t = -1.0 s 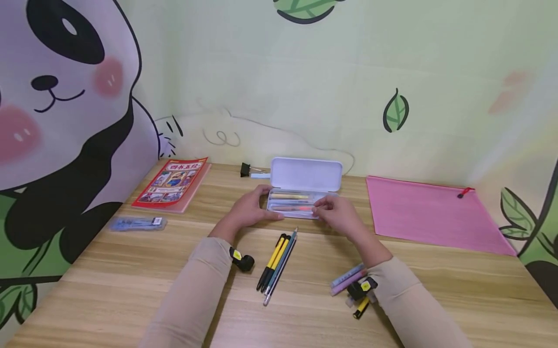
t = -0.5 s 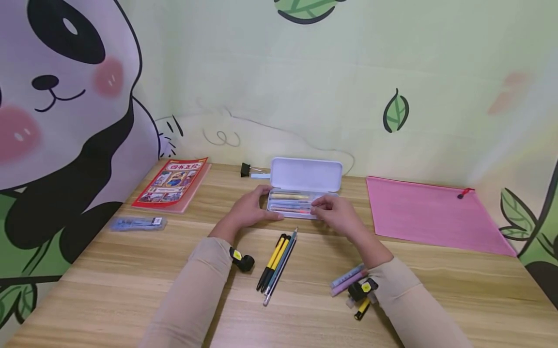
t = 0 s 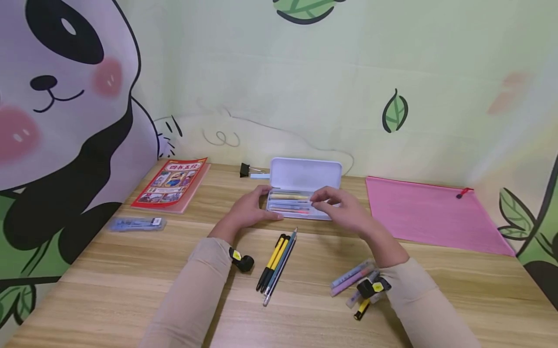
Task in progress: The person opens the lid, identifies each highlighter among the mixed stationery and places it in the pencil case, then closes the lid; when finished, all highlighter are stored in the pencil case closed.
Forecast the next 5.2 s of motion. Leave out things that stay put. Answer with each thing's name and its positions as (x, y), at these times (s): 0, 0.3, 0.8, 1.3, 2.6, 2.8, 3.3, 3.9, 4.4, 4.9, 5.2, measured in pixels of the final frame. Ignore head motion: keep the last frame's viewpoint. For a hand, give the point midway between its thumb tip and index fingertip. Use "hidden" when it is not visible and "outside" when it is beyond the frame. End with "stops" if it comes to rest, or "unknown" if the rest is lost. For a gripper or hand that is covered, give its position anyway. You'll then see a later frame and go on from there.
light blue highlighter: (350, 274) (350, 274) (350, 274) (350, 274) (348, 270) (348, 270) (342, 247) (343, 219) (311, 201) (294, 202) (293, 202)
pink-purple highlighter: (350, 281) (350, 281) (350, 281) (350, 281) (350, 281) (350, 281) (350, 281) (350, 281) (350, 281) (345, 279) (342, 270)
right hand: (307, 201) (326, 215) (356, 240) (357, 248) (355, 250) (354, 251) (356, 241) (355, 222) (321, 202) (308, 199) (309, 199)

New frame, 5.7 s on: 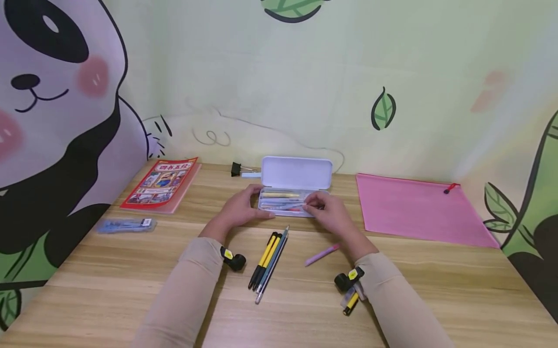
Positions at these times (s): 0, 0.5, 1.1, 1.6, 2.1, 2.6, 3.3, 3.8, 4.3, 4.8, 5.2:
pink-purple highlighter: (323, 253) (313, 241) (305, 231) (314, 240) (326, 229) (315, 206) (291, 186) (286, 192) stops
right hand: (299, 203) (299, 206) (306, 221) (321, 231) (330, 211) (325, 197) (304, 182) (299, 190) (301, 190) (301, 190) (298, 185)

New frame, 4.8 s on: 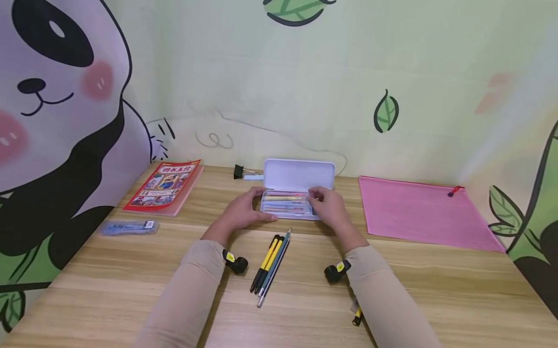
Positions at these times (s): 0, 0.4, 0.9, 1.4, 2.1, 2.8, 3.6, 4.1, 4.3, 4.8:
blue highlighter with clear cap: (354, 306) (354, 306) (354, 306) (354, 306) (365, 283) (345, 264) (338, 227) (331, 208) (316, 198) (288, 206)
right hand: (303, 192) (300, 187) (321, 199) (353, 246) (358, 255) (351, 250) (349, 223) (340, 207) (326, 197) (301, 205)

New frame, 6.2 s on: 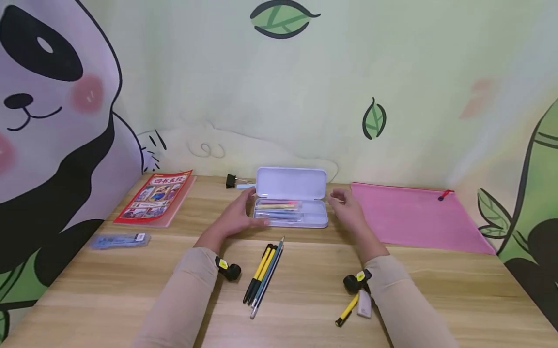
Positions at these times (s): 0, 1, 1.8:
right hand: (324, 191) (314, 200) (314, 201)

